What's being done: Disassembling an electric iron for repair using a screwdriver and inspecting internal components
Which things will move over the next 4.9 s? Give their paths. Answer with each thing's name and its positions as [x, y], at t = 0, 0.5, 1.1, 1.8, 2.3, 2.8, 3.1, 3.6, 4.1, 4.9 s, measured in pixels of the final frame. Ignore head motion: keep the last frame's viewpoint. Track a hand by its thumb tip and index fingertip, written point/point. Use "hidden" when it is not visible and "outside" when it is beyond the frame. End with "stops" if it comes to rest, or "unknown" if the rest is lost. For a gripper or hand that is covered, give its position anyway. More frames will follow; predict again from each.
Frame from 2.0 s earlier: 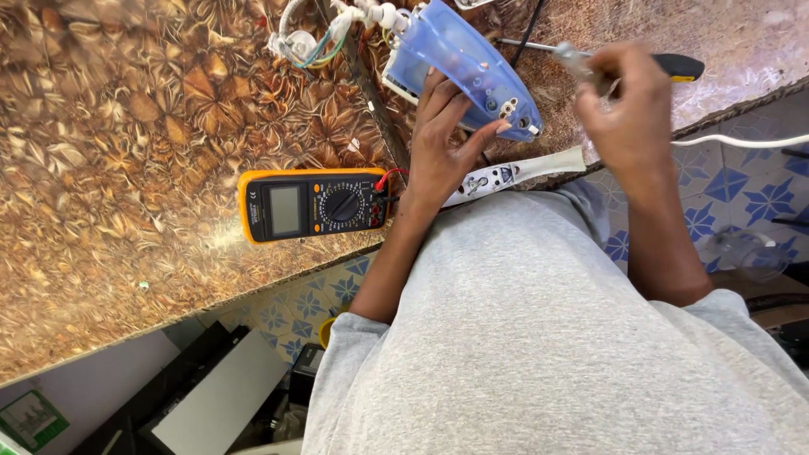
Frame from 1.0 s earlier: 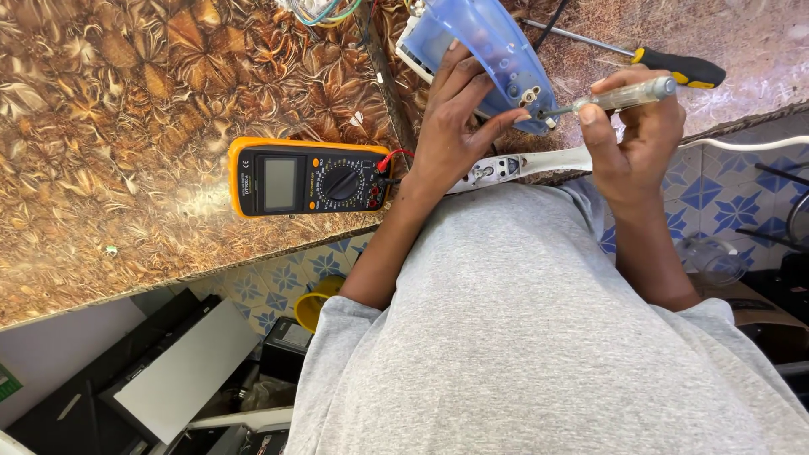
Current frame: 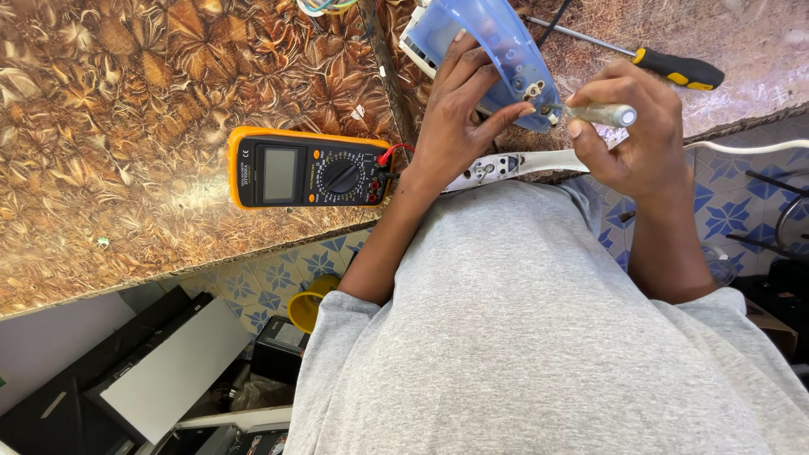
translucent blue iron housing: [490, 48] [489, 54] [475, 65] [479, 67] [475, 66] [457, 73] [448, 71] [449, 80] [452, 81] [453, 86]
clear-handled tester screwdriver: [592, 114] [569, 123] [621, 77] [569, 84] [559, 77] [520, 98] [502, 120] [552, 146] [527, 152] [527, 155]
white iron base: [417, 51] [417, 51] [417, 51] [417, 51] [434, 83] [500, 69] stops
left hand: [534, 106]/[516, 70] [523, 120]/[503, 86] [493, 141]/[506, 133] [491, 135]/[508, 131] [492, 139]/[504, 130] [487, 152]/[466, 116] [462, 153]/[449, 116] [461, 161]/[445, 123] [467, 161]/[449, 124] [463, 163]/[452, 127]
right hand: [571, 115]/[578, 101] [552, 128]/[556, 112] [598, 83]/[589, 73] [541, 99]/[572, 105] [530, 83]/[558, 84] [496, 104]/[522, 111] [478, 125]/[501, 130] [536, 148]/[523, 139] [507, 161]/[503, 144] [495, 159]/[508, 142]

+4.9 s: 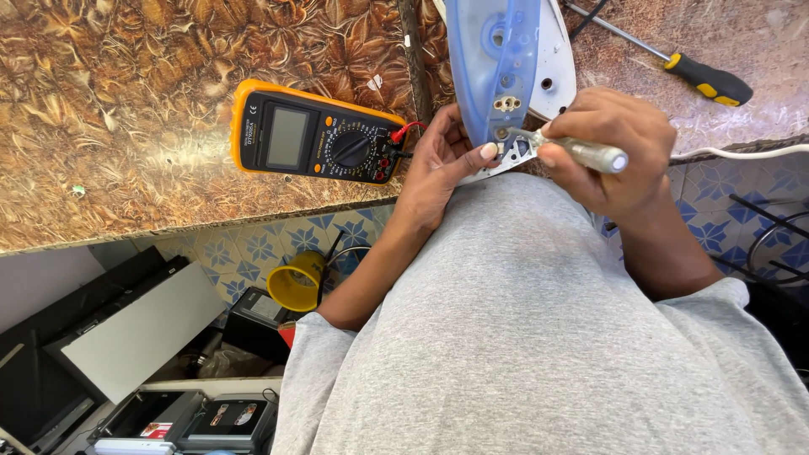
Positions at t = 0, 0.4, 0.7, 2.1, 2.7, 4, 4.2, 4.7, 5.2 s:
translucent blue iron housing: [494, 66] [496, 67] [496, 67] [494, 64] [497, 66] [492, 46] [491, 49] [497, 55] [515, 44]
clear-handled tester screwdriver: [571, 149] [579, 113] [567, 102] [567, 157] [565, 141] [543, 76] [553, 90] [560, 101] [573, 92]
left hand: [493, 150]/[484, 111] [495, 154]/[484, 114] [495, 154]/[485, 113] [494, 146]/[486, 109] [494, 154]/[485, 113] [474, 150]/[474, 114] [474, 166]/[474, 121] [485, 161]/[485, 110] [481, 158]/[481, 100]
right hand: [538, 149]/[550, 133] [550, 110]/[554, 110] [533, 99]/[543, 106] [535, 163]/[538, 143] [534, 140]/[537, 133] [527, 83]/[508, 70] [510, 99]/[502, 87] [512, 111]/[507, 83] [529, 98]/[519, 76]

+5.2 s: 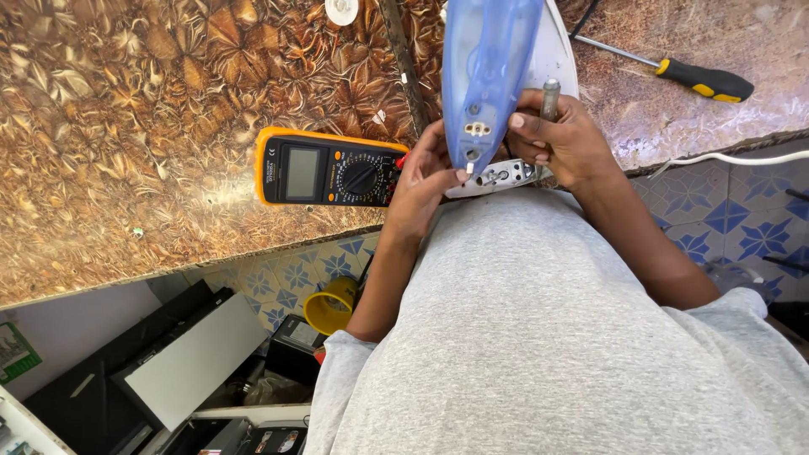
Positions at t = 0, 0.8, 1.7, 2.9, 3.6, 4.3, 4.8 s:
translucent blue iron housing: [488, 73] [509, 51] hidden [498, 65] [496, 71] [520, 76] [527, 72]
clear-handled tester screwdriver: [549, 109] [595, 52] [602, 67] [640, 124] [584, 159] [643, 130] [680, 106]
left hand: [467, 177]/[464, 125] [490, 97]/[471, 92] outside/[425, 9] [468, 117]/[492, 76] [470, 116]/[494, 88] [488, 117]/[520, 91] [503, 112]/[525, 80]
right hand: [509, 119]/[498, 100] [569, 45]/[560, 73] outside/[627, 32] [629, 114]/[655, 102] [562, 159]/[582, 142] [636, 115]/[635, 117] [690, 82]/[683, 90]

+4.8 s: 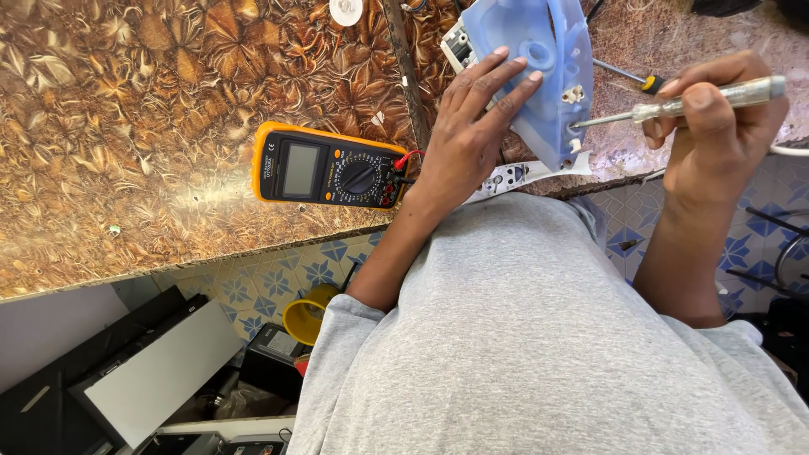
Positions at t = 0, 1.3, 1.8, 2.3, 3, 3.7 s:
translucent blue iron housing: [536, 68] [525, 11] [513, 19] [502, 19] [486, 19] [488, 18]
clear-handled tester screwdriver: [683, 106] [619, 15] [633, 19] [646, 22] [603, 28] [630, 18]
left hand: [509, 108]/[534, 76] outside outside unknown
right hand: [695, 82]/[685, 91] outside unknown

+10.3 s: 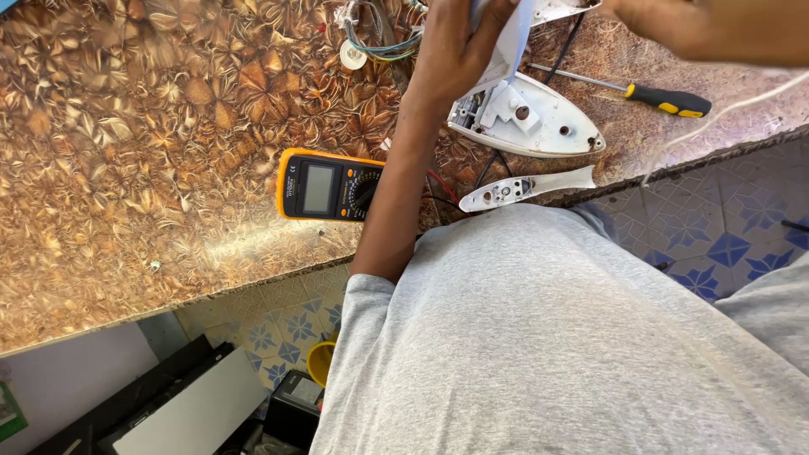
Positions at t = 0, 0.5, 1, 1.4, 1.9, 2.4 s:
translucent blue iron housing: hidden hidden [459, 49] [466, 49] [466, 51] [502, 11]
clear-handled tester screwdriver: hidden [547, 48] [514, 77] [530, 68] [551, 55] [565, 109]

